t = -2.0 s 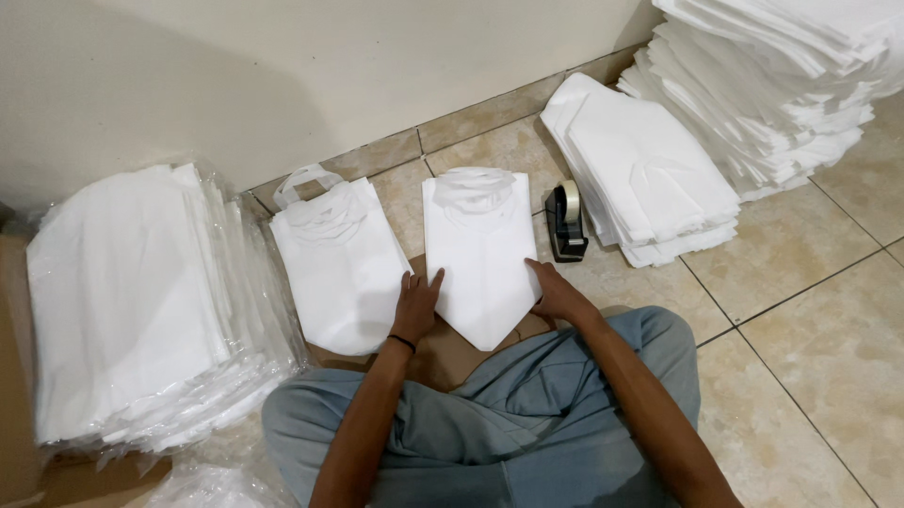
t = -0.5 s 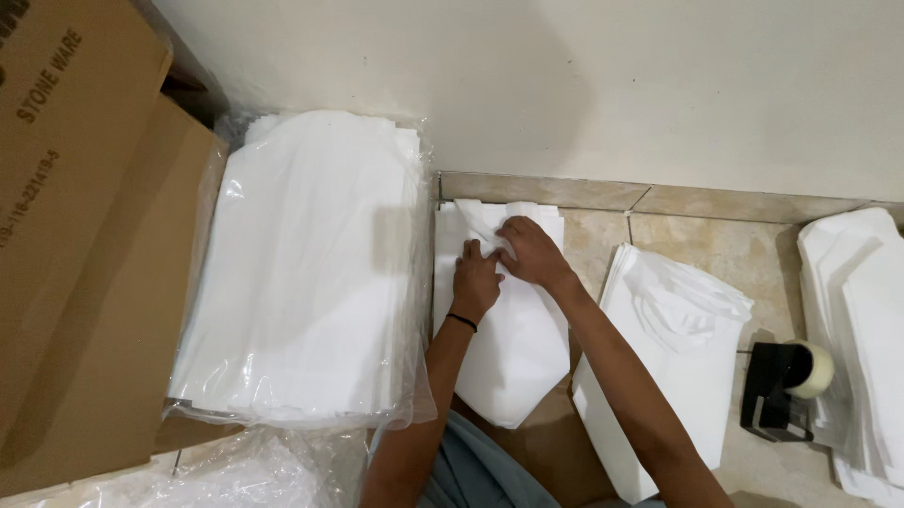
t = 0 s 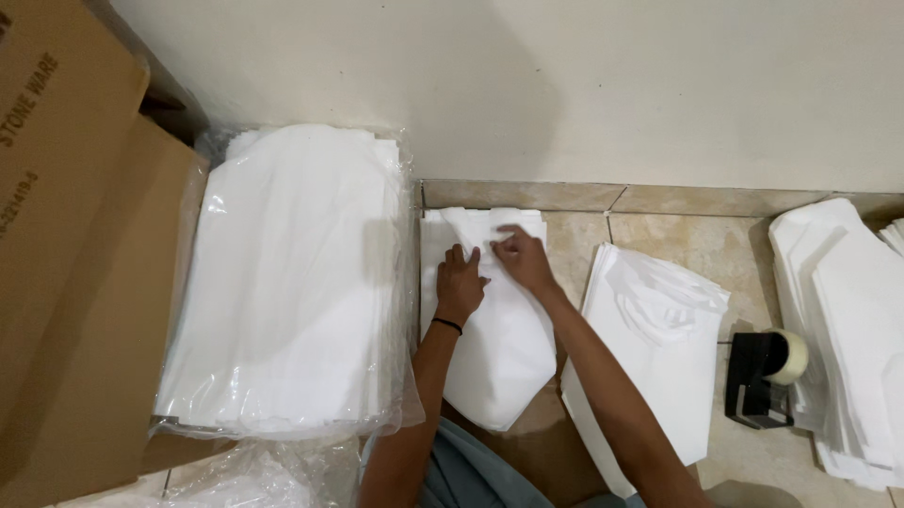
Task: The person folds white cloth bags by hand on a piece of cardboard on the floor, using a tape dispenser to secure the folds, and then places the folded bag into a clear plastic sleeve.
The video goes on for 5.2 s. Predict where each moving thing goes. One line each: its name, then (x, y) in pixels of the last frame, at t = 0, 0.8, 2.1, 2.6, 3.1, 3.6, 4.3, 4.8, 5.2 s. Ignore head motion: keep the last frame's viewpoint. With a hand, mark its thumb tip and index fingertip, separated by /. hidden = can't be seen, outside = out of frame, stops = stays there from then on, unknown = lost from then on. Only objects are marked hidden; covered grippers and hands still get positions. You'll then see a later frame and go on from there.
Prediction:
stack of white cloth bags: (489, 317) (486, 315) (486, 314) (503, 300) (835, 151) outside (725, 293) (680, 336) (636, 336)
left hand: (487, 277)/(476, 251) (484, 275)/(473, 253) (475, 280)/(483, 267) (504, 281)/(501, 264) (682, 303)/(692, 262) (660, 252)/(636, 224) (678, 364)/(655, 323) (619, 311)/(624, 288) (602, 346)/(575, 302)
right hand: (491, 247)/(495, 231) (491, 244)/(501, 218) (489, 246)/(500, 222) (534, 252)/(547, 233) outside outside (764, 340)/(753, 328) (694, 423)/(688, 413) (661, 422)/(657, 412)

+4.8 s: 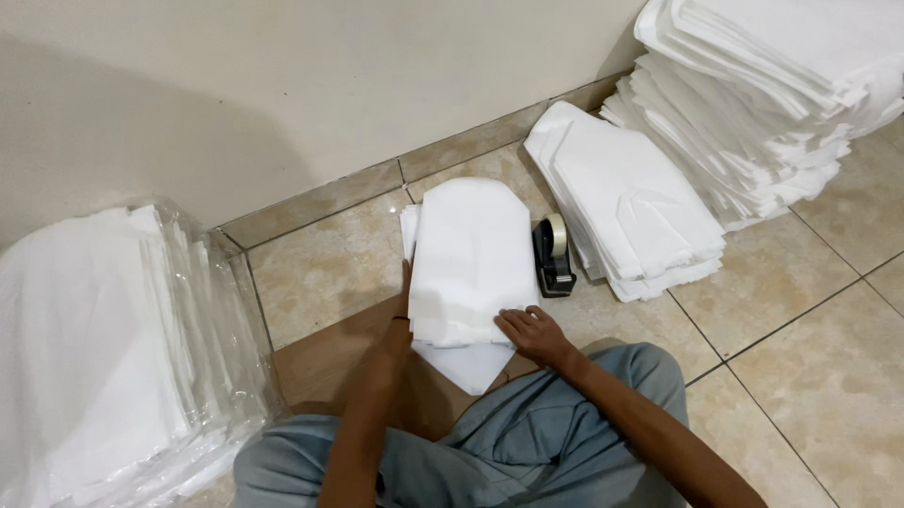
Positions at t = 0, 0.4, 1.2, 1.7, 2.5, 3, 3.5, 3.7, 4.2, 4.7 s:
stack of white cloth bags: (473, 264) (451, 278) (466, 290) (468, 302) (473, 307) (470, 301) (467, 286) stops
left hand: (425, 267)/(421, 247) (420, 301)/(388, 276) (418, 265)/(395, 254) (414, 283)/(397, 248) (415, 265)/(398, 249) (424, 255)/(417, 232) (402, 274)/(373, 248) (430, 378)/(399, 295) (429, 373)/(414, 321) (425, 376)/(411, 325)
right hand: (506, 326)/(498, 320) (493, 338)/(484, 331) (505, 257)/(527, 243) (502, 248)/(513, 231) (509, 252)/(515, 240) (499, 242)/(506, 227) (495, 270)/(523, 239) (511, 375)/(525, 287) (522, 363)/(513, 308) (526, 374)/(517, 318)

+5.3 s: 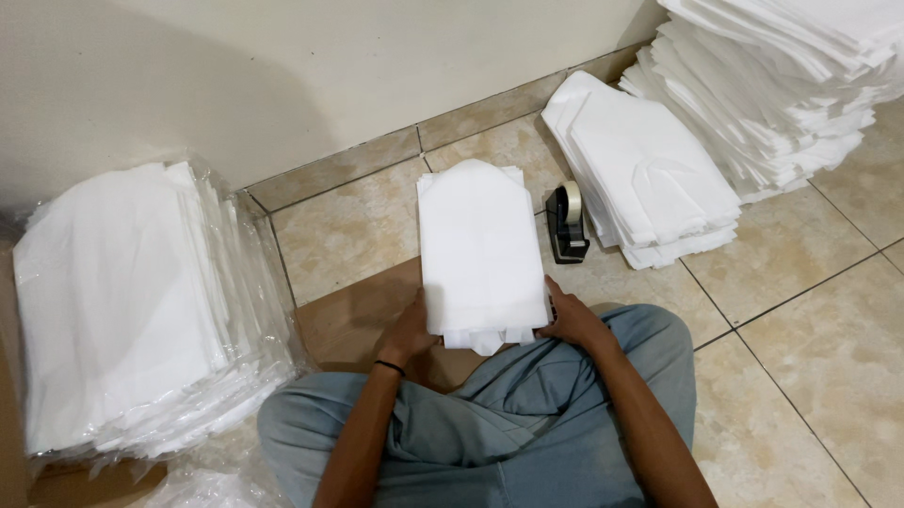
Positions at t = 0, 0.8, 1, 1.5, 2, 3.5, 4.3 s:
clear plastic sleeve: hidden hidden hidden outside outside outside (157, 391)
left hand: (446, 338)/(426, 285) (225, 429)/(175, 399) outside outside outside outside outside
right hand: (538, 340)/(548, 278) (353, 295)/(362, 242) (204, 458)/(167, 395) outside outside outside (350, 245)/(326, 237)

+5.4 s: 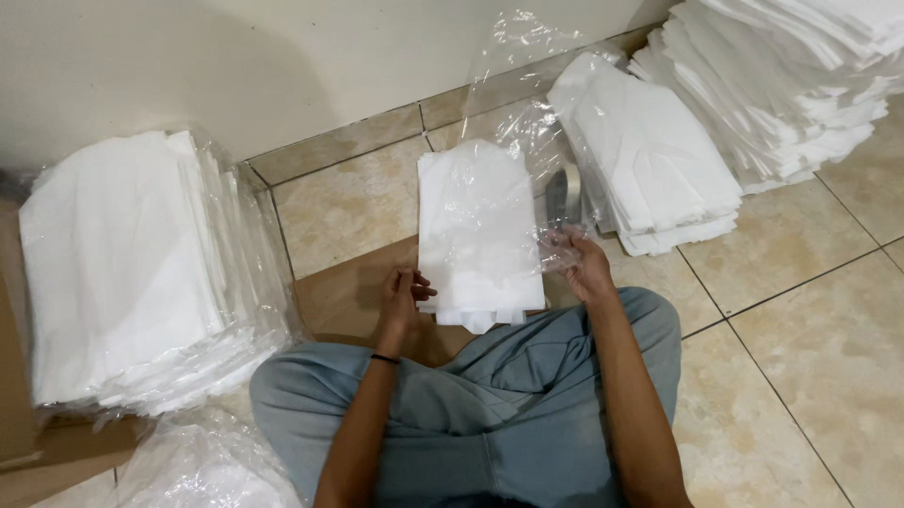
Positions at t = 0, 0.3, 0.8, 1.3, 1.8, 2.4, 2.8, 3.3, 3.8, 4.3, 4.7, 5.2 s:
clear plastic sleeve: (506, 176) (491, 186) (493, 198) (502, 195) (494, 205) (495, 217) (496, 219) (482, 225) (488, 226) (489, 227) (496, 228) (479, 227)
left hand: (408, 269)/(418, 275) (414, 280)/(407, 278) (430, 290)/(422, 269) (414, 266)/(417, 266) (408, 263)/(409, 261) (407, 276)/(398, 257) (451, 280)/(442, 268) (407, 263)/(406, 261) (494, 342)/(489, 311) (481, 309)/(483, 316) (476, 300)/(481, 306) (472, 299)/(471, 289)
right hand: (574, 234)/(565, 228) (575, 243)/(563, 236) (582, 242)/(569, 236) (596, 236)/(632, 234) (455, 303)/(452, 259) (464, 289)/(456, 277) (465, 288)/(460, 285) (512, 326)/(497, 274) (515, 315)/(504, 305) (526, 302)/(526, 289) (460, 331)/(480, 320) (478, 302)/(476, 301)

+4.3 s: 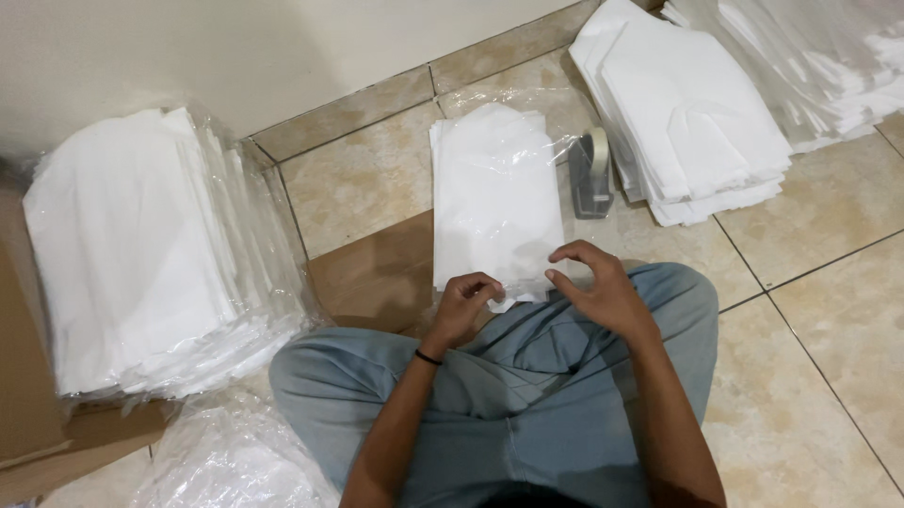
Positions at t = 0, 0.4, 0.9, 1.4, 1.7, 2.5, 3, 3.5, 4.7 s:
clear plastic sleeve: (508, 195) (517, 195) (499, 195) (485, 192) (476, 206) (474, 207) (470, 204) (471, 202) (475, 198)
left hand: (501, 283)/(504, 289) (495, 273)/(501, 279) (491, 272)/(490, 261) (433, 251)/(436, 236) (417, 246)/(423, 241) (421, 246)/(417, 241) (442, 259)/(440, 250) (451, 258)/(455, 253) (455, 267)/(456, 261)
right hand: (550, 275)/(550, 261) (479, 306)/(501, 294) (498, 276)/(496, 274) (511, 248)/(512, 254) (531, 260)/(531, 260) (536, 294)/(545, 289) (447, 259)/(447, 256) (457, 252)/(461, 247) (463, 259)/(459, 264)

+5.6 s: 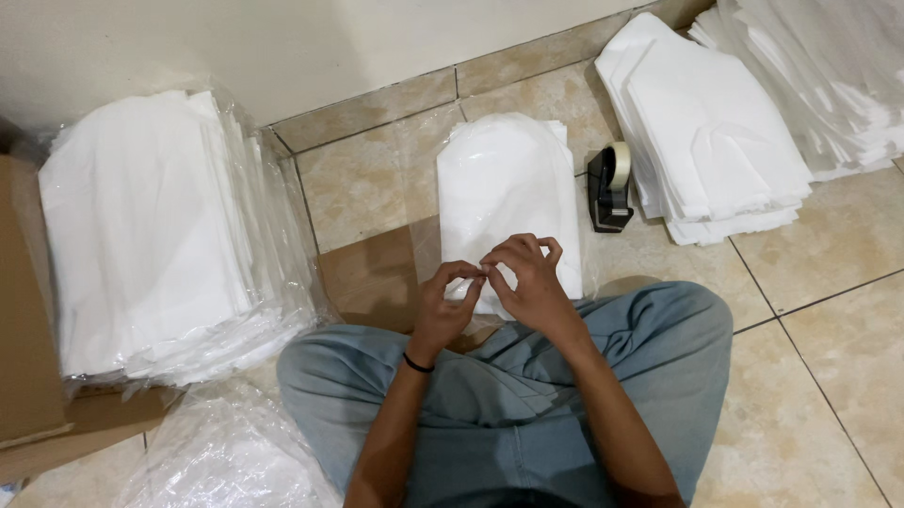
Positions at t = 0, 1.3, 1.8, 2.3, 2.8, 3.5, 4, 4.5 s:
clear plastic sleeve: (497, 209) (494, 210) (493, 213) (499, 214) (432, 227) (440, 220) (425, 212) (431, 216)
left hand: (482, 278)/(477, 269) (467, 266)/(472, 262) (440, 255)/(449, 257) (463, 257)/(470, 261) (374, 247)/(381, 247) (495, 273)/(491, 266) (465, 255)/(460, 234) (472, 263)/(464, 242)
right hand: (485, 270)/(479, 267) (490, 275)/(486, 265) (539, 264)/(531, 254) (545, 250)/(543, 245) (485, 317)/(508, 255) (548, 236)/(538, 236) (516, 317)/(510, 301) (507, 300)/(500, 301)

